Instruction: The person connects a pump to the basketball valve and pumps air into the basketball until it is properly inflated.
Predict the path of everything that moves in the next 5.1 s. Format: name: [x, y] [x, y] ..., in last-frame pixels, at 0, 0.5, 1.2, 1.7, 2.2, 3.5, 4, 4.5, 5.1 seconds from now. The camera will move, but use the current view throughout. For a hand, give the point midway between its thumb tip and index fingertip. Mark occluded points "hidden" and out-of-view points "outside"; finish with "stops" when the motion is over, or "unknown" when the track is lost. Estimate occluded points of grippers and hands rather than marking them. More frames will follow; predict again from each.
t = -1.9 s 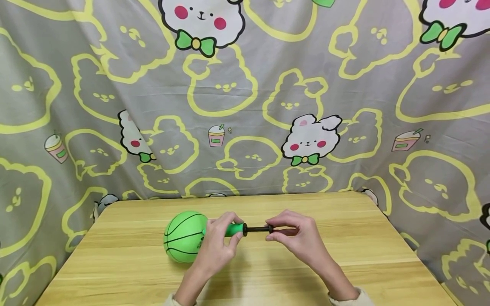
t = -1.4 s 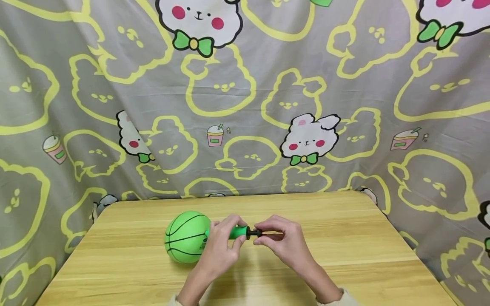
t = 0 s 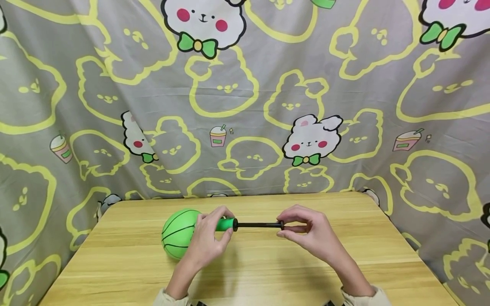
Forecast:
green and black hand pump: [234, 224] [235, 227] [241, 232] [242, 233] [237, 231] [240, 239] [238, 236] [231, 230] [232, 230]
left hand: [234, 227] [236, 228] [245, 235] [243, 236] [236, 234] [245, 241] [242, 238] [230, 232] [232, 232]
right hand: [279, 229] [268, 231] [252, 237] [268, 240] [283, 240] [256, 243] [254, 241] [275, 235] [279, 234]

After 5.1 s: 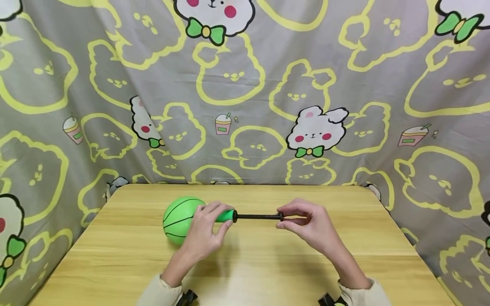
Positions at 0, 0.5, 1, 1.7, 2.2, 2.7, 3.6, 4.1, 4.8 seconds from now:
green and black hand pump: [234, 216] [233, 218] [235, 220] [238, 222] [237, 225] [234, 225] [239, 227] stops
left hand: [233, 218] [234, 219] [238, 222] [242, 225] [238, 226] [234, 227] [244, 229] [245, 233] [239, 232]
right hand: [279, 221] [268, 222] [254, 224] [250, 226] [276, 235] [282, 236] [257, 232] [253, 237] [282, 245]

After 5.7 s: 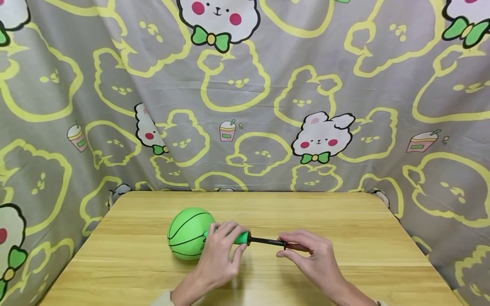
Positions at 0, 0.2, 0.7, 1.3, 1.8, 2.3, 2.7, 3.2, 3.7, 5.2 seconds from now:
right hand: [280, 248] [272, 247] [260, 250] [278, 257] [291, 259] [285, 252] [266, 252] [257, 251] [277, 251] [265, 253]

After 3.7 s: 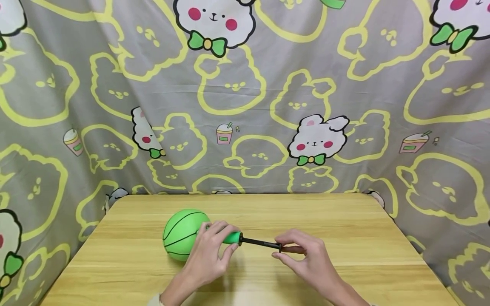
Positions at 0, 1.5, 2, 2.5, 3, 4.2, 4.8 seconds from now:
green and black hand pump: [239, 238] [245, 246] [244, 243] [239, 237] [240, 237] [243, 245] [242, 243]
left hand: [239, 241] [249, 248] [249, 247] [240, 239] [239, 239] [248, 247] [245, 245]
right hand: [274, 252] [263, 254] [256, 251] [272, 247] [285, 247] [258, 251] [257, 252]

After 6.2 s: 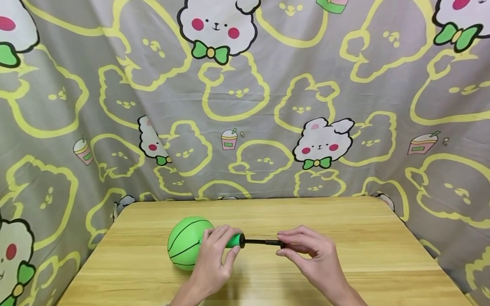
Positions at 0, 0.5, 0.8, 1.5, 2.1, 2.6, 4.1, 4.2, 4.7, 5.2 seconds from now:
green and black hand pump: [240, 241] [246, 249] [244, 249] [240, 238] [239, 236] [241, 242] [249, 241] [249, 239] [248, 233] [248, 233]
left hand: [243, 243] [251, 252] [250, 252] [240, 240] [241, 239] [244, 243] [249, 242] [251, 241] [249, 235] [251, 234]
right hand: [280, 248] [261, 256] [258, 256] [285, 248] [287, 247] [275, 251] [296, 251] [297, 250] [295, 237] [277, 236]

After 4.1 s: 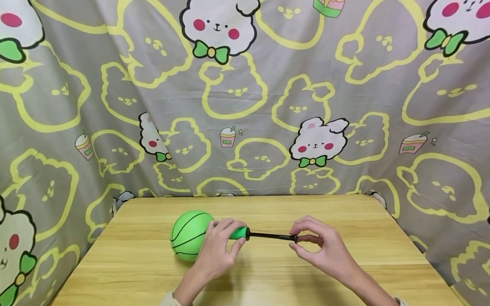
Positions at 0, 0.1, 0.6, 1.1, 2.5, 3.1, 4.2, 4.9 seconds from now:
green and black hand pump: [247, 234] [247, 232] [245, 226] [246, 226] [243, 220] [242, 220] [246, 224] [248, 226]
left hand: [247, 235] [248, 234] [246, 229] [249, 228] [243, 222] [242, 222] [247, 227] [252, 229]
right hand: [291, 243] [292, 242] [290, 230] [273, 229] [284, 224] [287, 224] [275, 227] [261, 230]

